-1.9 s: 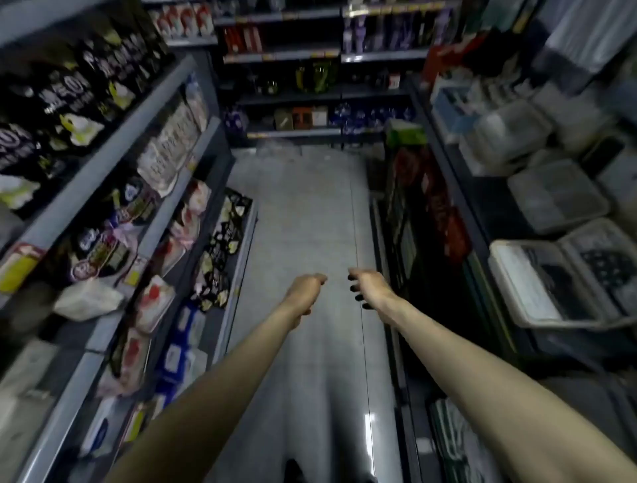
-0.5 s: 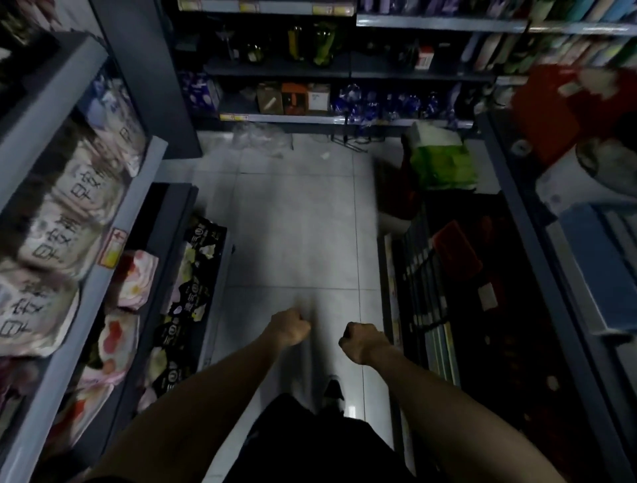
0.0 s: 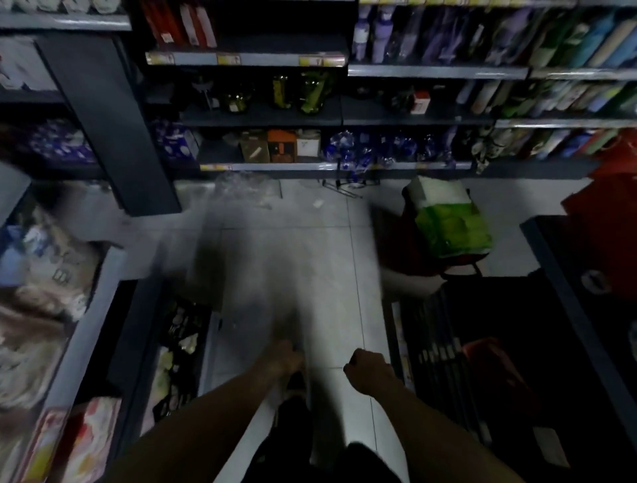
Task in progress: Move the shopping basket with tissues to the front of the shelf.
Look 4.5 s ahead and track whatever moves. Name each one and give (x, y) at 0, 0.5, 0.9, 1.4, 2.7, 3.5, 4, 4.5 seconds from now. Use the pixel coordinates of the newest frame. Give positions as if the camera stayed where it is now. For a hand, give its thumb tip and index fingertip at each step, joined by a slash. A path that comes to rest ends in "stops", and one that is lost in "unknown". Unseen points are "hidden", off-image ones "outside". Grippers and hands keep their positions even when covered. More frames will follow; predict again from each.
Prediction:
red shopping basket: (438, 237) (438, 237) (438, 237) (438, 237) (426, 231) (422, 223) (428, 201) (439, 190)
large green tissue pack: (453, 229) (453, 229) (453, 229) (453, 229) (442, 243) (437, 233) (443, 210) (451, 190)
white and green pocket tissue multipack: (439, 193) (439, 193) (439, 193) (439, 193) (436, 197) (434, 186) (440, 157) (454, 146)
left hand: (301, 358)/(295, 353) (334, 241)/(325, 246) (385, 177)/(369, 189) (420, 152)/(409, 163) (447, 176)/(435, 183) (449, 172)/(433, 177) (454, 140)/(435, 149) (479, 123)/(464, 131)
right hand: (346, 365)/(357, 367) (368, 258)/(373, 262) (400, 212)/(405, 216) (440, 184)/(432, 190) (474, 260)/(460, 263) (473, 245)/(458, 244) (490, 218)/(468, 225) unknown

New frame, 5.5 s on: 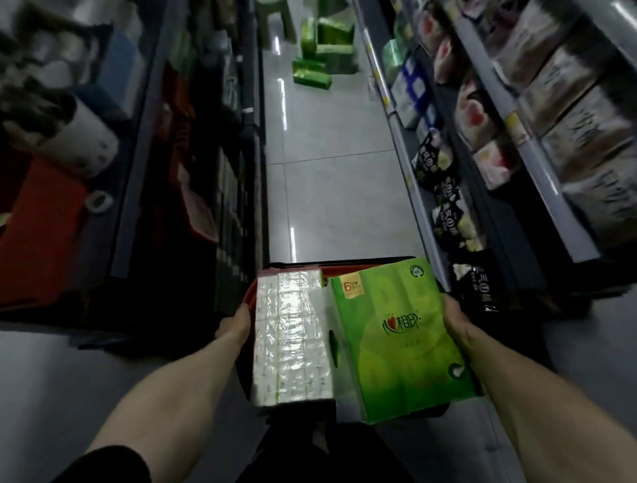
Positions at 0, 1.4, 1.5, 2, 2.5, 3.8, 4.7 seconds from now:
red shopping basket: (348, 339) (323, 176) (317, 167) (309, 107) (299, 67) outside outside
large green tissue pack: (401, 339) (358, 151) (354, 143) (336, 76) (326, 36) outside outside
white and green pocket tissue multipack: (292, 337) (282, 178) (277, 170) (272, 108) (265, 67) outside outside
right hand: (430, 299)/(423, 314) (380, 120)/(376, 137) (378, 107)/(376, 134) (359, 53)/(358, 81) (348, 19)/(347, 48) outside outside

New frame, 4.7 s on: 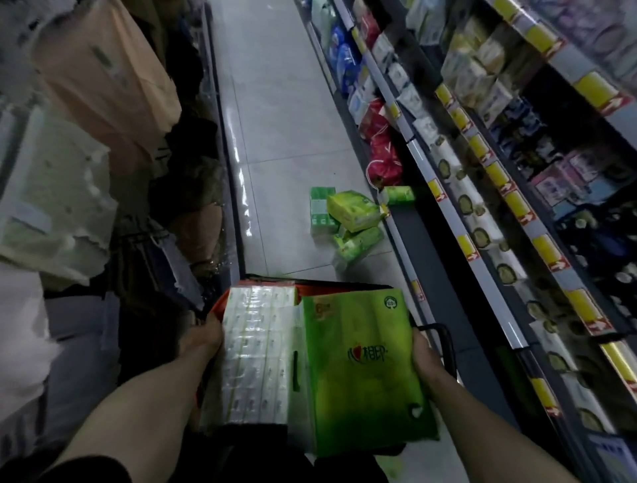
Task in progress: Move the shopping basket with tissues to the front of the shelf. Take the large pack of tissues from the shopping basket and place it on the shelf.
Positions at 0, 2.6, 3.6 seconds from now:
red shopping basket: (314, 361) (390, 294) (390, 294)
large green tissue pack: (366, 368) (412, 314) (412, 314)
white and green pocket tissue multipack: (254, 357) (380, 258) (380, 258)
left hand: (209, 316)/(204, 333) (408, 256)/(416, 241) (406, 252)/(417, 241)
right hand: (405, 326)/(398, 347) (445, 293)/(458, 298) (414, 260)/(434, 258)

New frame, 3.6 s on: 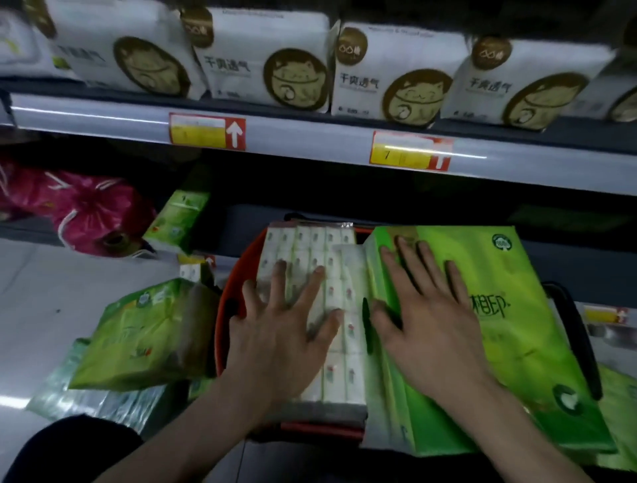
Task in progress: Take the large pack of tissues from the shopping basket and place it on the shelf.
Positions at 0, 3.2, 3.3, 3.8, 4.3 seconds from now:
large green tissue pack: (478, 334) (478, 334) (451, 371) (447, 375) (490, 357)
left hand: (342, 312)/(320, 260) (304, 385)/(275, 310) (306, 393)/(281, 317) (431, 449)/(393, 374) outside/(320, 365)
right hand: (376, 301)/(387, 245) (535, 457)/(517, 383) (535, 442)/(522, 378) (556, 445)/(523, 400) outside

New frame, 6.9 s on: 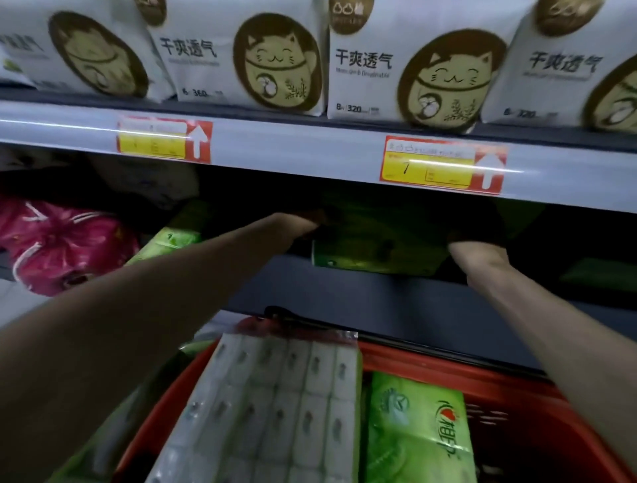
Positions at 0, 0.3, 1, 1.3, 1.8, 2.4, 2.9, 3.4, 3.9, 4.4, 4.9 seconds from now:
white and green pocket tissue multipack: (269, 413) (269, 413) (269, 413) (269, 413) (274, 431) (294, 437) (373, 424) (387, 473) (341, 379) (392, 387) outside
left hand: (302, 228)/(302, 229) (321, 236)/(320, 234) (282, 267)/(284, 238) (283, 383)/(281, 336) outside/(228, 443) outside/(189, 389) (52, 384)/(169, 351) (128, 456)/(223, 464) (128, 459)/(181, 445) outside/(259, 448) outside
right hand: (456, 239)/(461, 236) (437, 257)/(438, 265) (424, 281)/(433, 273) (383, 411)/(379, 373) outside unknown

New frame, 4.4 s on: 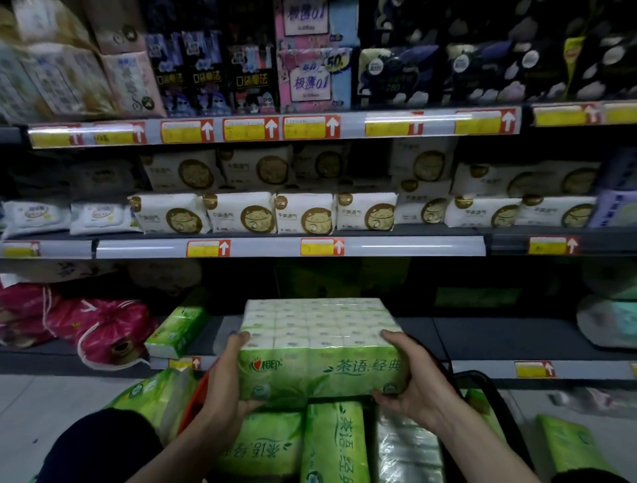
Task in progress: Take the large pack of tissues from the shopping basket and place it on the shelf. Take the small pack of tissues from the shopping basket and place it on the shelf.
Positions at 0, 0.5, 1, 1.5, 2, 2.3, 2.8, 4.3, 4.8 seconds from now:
white and green pocket tissue multipack: (321, 351) (438, 316) (489, 328) (491, 335) (492, 318) (494, 314) (499, 321) stops
slim green tissue pack: (335, 445) (335, 445) (335, 445) (335, 445) (335, 445) (335, 445) (335, 445) (272, 402) (238, 373)
left hand: (250, 335)/(261, 340) (411, 273)/(398, 292) (470, 291)/(462, 308) (451, 316)/(461, 331) (463, 327)/(465, 324) (463, 306)/(464, 311) (380, 292)/(389, 296) (290, 372)/(295, 378) (258, 355)/(270, 354)
right hand: (376, 339)/(373, 351) (511, 296)/(495, 318) (504, 304)/(511, 340) (504, 320)/(535, 364) (512, 314)/(492, 325) (511, 315)/(488, 322) (433, 292)/(426, 301) unknown

